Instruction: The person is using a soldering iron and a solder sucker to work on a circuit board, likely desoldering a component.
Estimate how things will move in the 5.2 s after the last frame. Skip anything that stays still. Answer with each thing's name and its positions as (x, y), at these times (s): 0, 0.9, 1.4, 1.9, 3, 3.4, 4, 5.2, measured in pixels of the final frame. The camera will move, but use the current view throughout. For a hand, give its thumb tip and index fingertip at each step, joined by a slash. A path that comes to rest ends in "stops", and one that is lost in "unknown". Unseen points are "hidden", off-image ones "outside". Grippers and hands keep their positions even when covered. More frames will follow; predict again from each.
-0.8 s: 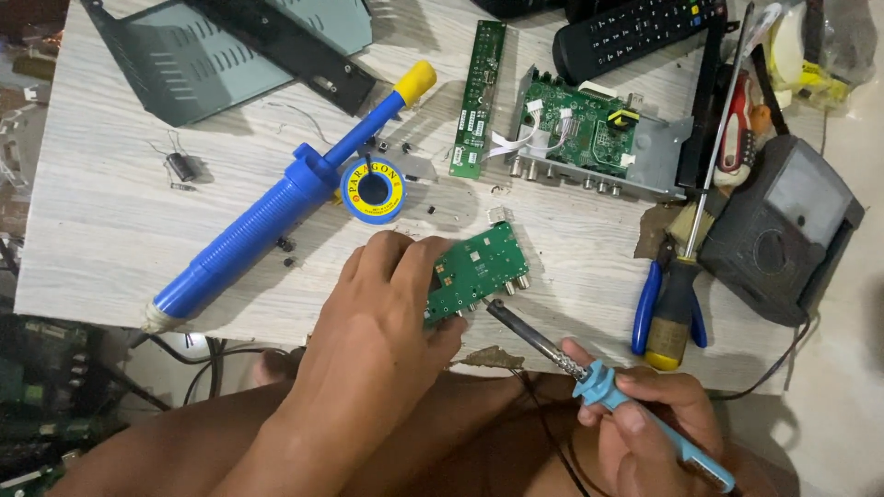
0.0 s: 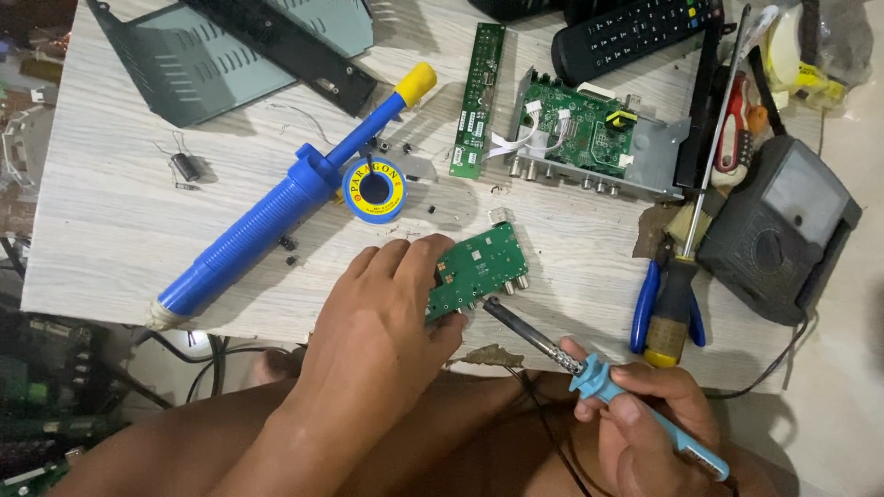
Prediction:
light blue soldering iron: (597, 381) (575, 406) (580, 402) (588, 395) (618, 405) (607, 397) (639, 434) (637, 436)
blue and yellow solder sucker: (287, 206) (287, 206) (287, 206) (287, 206) (264, 184) (528, 286) (553, 286) (556, 287)
small green circuit board: (470, 272) (472, 274) (471, 275) (474, 275) (484, 253) stops
left hand: (451, 324)/(443, 244) (453, 323)/(443, 243) (452, 322)/(442, 245) (456, 322)/(449, 245) (354, 277)/(336, 163) (634, 466)/(611, 215) (644, 420)/(624, 235) (645, 422)/(621, 259)
right hand: (624, 399)/(625, 386) (582, 444)/(602, 418) (601, 439)/(605, 408) (608, 427)/(610, 409) (609, 425)/(616, 409) (603, 424)/(608, 398) (632, 459)/(632, 446) (626, 459)/(634, 451)

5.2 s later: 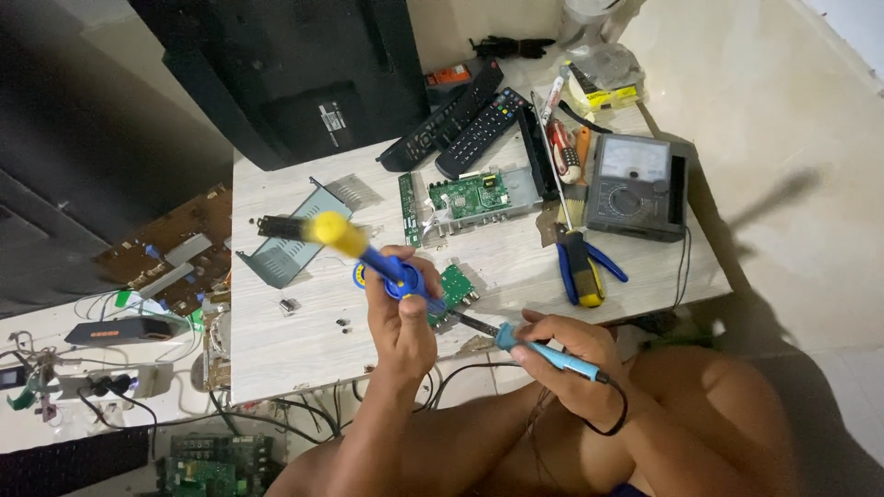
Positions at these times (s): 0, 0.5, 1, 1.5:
light blue soldering iron: (517, 341) (602, 296) (537, 346) (595, 279)
blue and yellow solder sucker: (387, 271) (451, 343) (504, 412) (294, 286)
left hand: (410, 296)/(412, 249) (461, 390)/(450, 336) (538, 425)/(516, 417) (304, 321)/(275, 285)
right hand: (514, 356)/(523, 352) (637, 311)/(622, 300) (572, 357)/(550, 337) (625, 296)/(617, 278)

